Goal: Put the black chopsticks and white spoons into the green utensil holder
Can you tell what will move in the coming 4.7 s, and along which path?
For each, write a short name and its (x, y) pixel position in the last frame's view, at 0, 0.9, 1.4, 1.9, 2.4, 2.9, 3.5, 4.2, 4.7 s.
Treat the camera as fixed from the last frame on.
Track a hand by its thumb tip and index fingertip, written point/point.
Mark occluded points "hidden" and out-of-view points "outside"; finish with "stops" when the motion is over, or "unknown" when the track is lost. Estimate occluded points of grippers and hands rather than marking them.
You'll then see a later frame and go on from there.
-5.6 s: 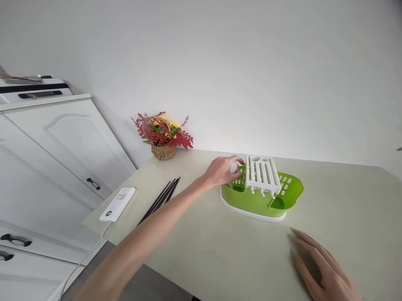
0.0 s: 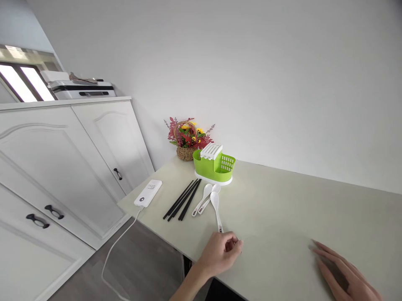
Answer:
pair of black chopsticks: (178, 199) (178, 199) (178, 199) (191, 189) (184, 185) (242, 192) (272, 213) (262, 214) (261, 208)
pair of black chopsticks: (183, 200) (183, 200) (183, 200) (197, 191) (190, 186) (265, 193) (288, 215) (267, 213) (264, 208)
pair of black chopsticks: (190, 200) (190, 200) (190, 200) (196, 191) (189, 187) (258, 194) (287, 216) (269, 214) (265, 208)
left hand: (243, 242)/(237, 256) (230, 230)/(227, 243) (188, 204)/(181, 194) (186, 204)/(186, 198) (179, 198)/(179, 195) (243, 201)/(236, 214) (268, 230)/(254, 235) (260, 235)/(258, 236) (257, 240)/(257, 234)

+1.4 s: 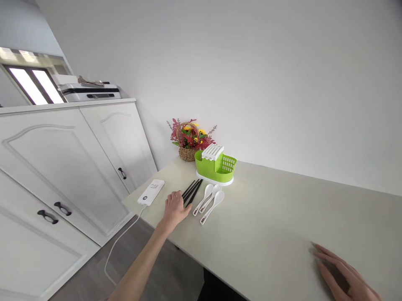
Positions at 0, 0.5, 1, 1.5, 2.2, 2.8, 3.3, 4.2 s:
pair of black chopsticks: (188, 191) (191, 189) (185, 185) (236, 192) (262, 213) (259, 214) (258, 209) (255, 229)
pair of black chopsticks: (191, 192) (196, 190) (189, 186) (248, 193) (271, 214) (262, 214) (260, 209) (261, 231)
pair of black chopsticks: (194, 194) (196, 191) (189, 187) (245, 194) (271, 215) (263, 214) (261, 209) (272, 231)
left hand: (189, 203)/(183, 193) (188, 203)/(187, 197) (181, 198)/(181, 195) (242, 201)/(235, 214) (266, 230)/(253, 235) (259, 235)/(257, 236) (256, 239)/(256, 234) (229, 210)/(226, 206)
right hand: (318, 268)/(313, 253) (320, 268)/(315, 255) (319, 268)/(314, 254) (275, 221)/(271, 203) (249, 195)/(262, 216) (254, 198)/(257, 209) (257, 204)/(260, 201) (266, 207)/(266, 201)

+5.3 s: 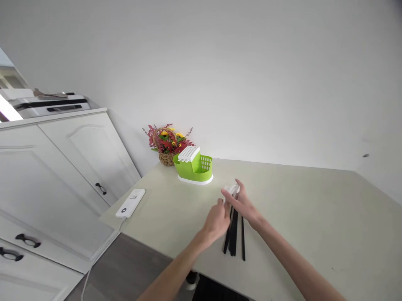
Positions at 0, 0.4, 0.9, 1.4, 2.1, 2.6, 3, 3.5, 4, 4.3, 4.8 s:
green utensil holder: (193, 166) (193, 166) (193, 166) (197, 167) (241, 168) (249, 173) stops
pair of black chopsticks: (228, 232) (228, 232) (228, 232) (228, 232) (228, 232) (228, 232) (228, 232) (228, 232) (229, 215) (222, 208) (214, 202)
white spoon: (229, 192) (256, 204) (257, 226) (256, 227) (254, 222) (251, 223) (257, 224) stops
white spoon: (232, 191) (259, 202) (263, 226) (264, 226) (263, 224) (264, 226) stops
white spoon: (234, 191) (261, 203) (274, 233) (273, 234) (272, 231) (273, 234) (274, 232) (275, 239) (280, 246) stops
left hand: (226, 204)/(228, 209) (263, 228)/(262, 222) (251, 210)/(246, 199) (194, 160)/(194, 153) (244, 160)/(244, 153) (229, 182)/(232, 180) (229, 218)/(233, 218) (232, 224)/(233, 218) (224, 224)/(223, 220) (216, 223)/(218, 221) (212, 212)/(211, 216)
right hand: (224, 190)/(236, 181) (249, 199)/(256, 194) (259, 202)/(262, 196) (258, 204)/(261, 196) (257, 202)/(259, 195) (256, 206)/(255, 193) (257, 206)/(255, 193) (259, 205)/(257, 197) (267, 205)/(267, 199) (283, 211)/(283, 205) (219, 192)/(220, 189)

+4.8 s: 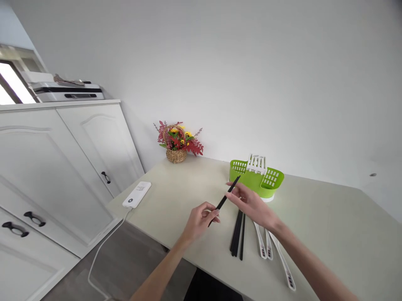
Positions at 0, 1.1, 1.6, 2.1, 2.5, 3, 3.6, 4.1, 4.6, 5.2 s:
green utensil holder: (256, 179) (256, 179) (256, 179) (256, 179) (256, 179) (253, 178) (259, 184) (263, 182) stops
pair of black chopsticks: (224, 200) (213, 204) (218, 206) (245, 151) (243, 159) (254, 161) stops
pair of black chopsticks: (236, 232) (236, 232) (236, 232) (236, 232) (236, 232) (236, 232) (236, 232) (236, 232) (236, 225) (233, 223)
left hand: (219, 210)/(217, 214) (215, 221)/(218, 222) (216, 223)/(219, 225) (215, 218)/(216, 226) (214, 214)/(216, 226) (214, 213)/(215, 226) (215, 215)/(217, 226) (220, 221)/(220, 229) (235, 228)/(230, 230) (232, 226)/(228, 225)
right hand: (230, 191)/(229, 189) (213, 184)/(218, 195) (223, 184)/(230, 196) (256, 131)/(258, 138) (246, 144)/(247, 150) (241, 160)/(250, 153) (254, 167)/(257, 157) (275, 205)/(273, 197) (295, 249)/(295, 247) (295, 249)/(294, 247)

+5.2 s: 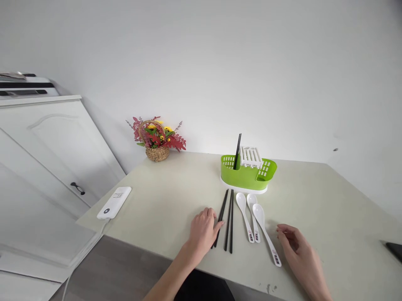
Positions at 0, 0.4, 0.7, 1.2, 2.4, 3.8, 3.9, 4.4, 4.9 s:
pair of black chopsticks: (221, 217) (215, 201) (216, 203) (211, 205) (216, 211) (210, 208) (210, 209) (242, 138) (233, 155)
left hand: (220, 222)/(216, 221) (206, 219)/(210, 220) (204, 214)/(207, 217) (212, 215)/(212, 219) (209, 229)/(211, 232) (206, 223)/(208, 229) (206, 224)/(208, 229) (204, 218)/(207, 223) (203, 216)/(205, 225)
right hand: (279, 232)/(278, 230) (278, 233)/(278, 230) (279, 232)/(279, 230) (214, 191)/(213, 183) (212, 196)/(215, 204) (204, 192)/(208, 199) (205, 194)/(209, 202) (251, 120)/(257, 127) (228, 139)/(233, 143)

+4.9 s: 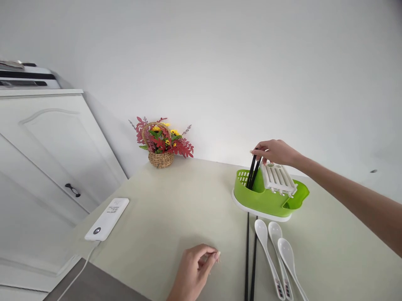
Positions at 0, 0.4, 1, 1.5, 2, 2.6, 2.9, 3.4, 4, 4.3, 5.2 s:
pair of black chopsticks: (251, 257) (251, 257) (243, 235) (219, 221) (241, 246) (240, 243) (239, 244) (239, 243) (241, 243) (241, 234) (258, 164)
left hand: (219, 252)/(221, 264) (221, 254)/(221, 265) (241, 265)/(240, 262) (212, 247)/(212, 255) (252, 279)/(246, 282) (244, 280)/(241, 272) (243, 280)/(241, 274) (241, 282)/(239, 278) (238, 279)/(238, 278) (235, 274)/(235, 272) (233, 263)/(234, 275)
right hand: (252, 152)/(256, 157) (264, 173)/(262, 168) outside/(339, 291) (356, 300)/(338, 282) (271, 240)/(271, 248) (262, 238)/(271, 259) (261, 239)/(265, 256) (259, 246)/(262, 260) (257, 241)/(262, 257) (262, 220)/(268, 233) (262, 145)/(261, 143)

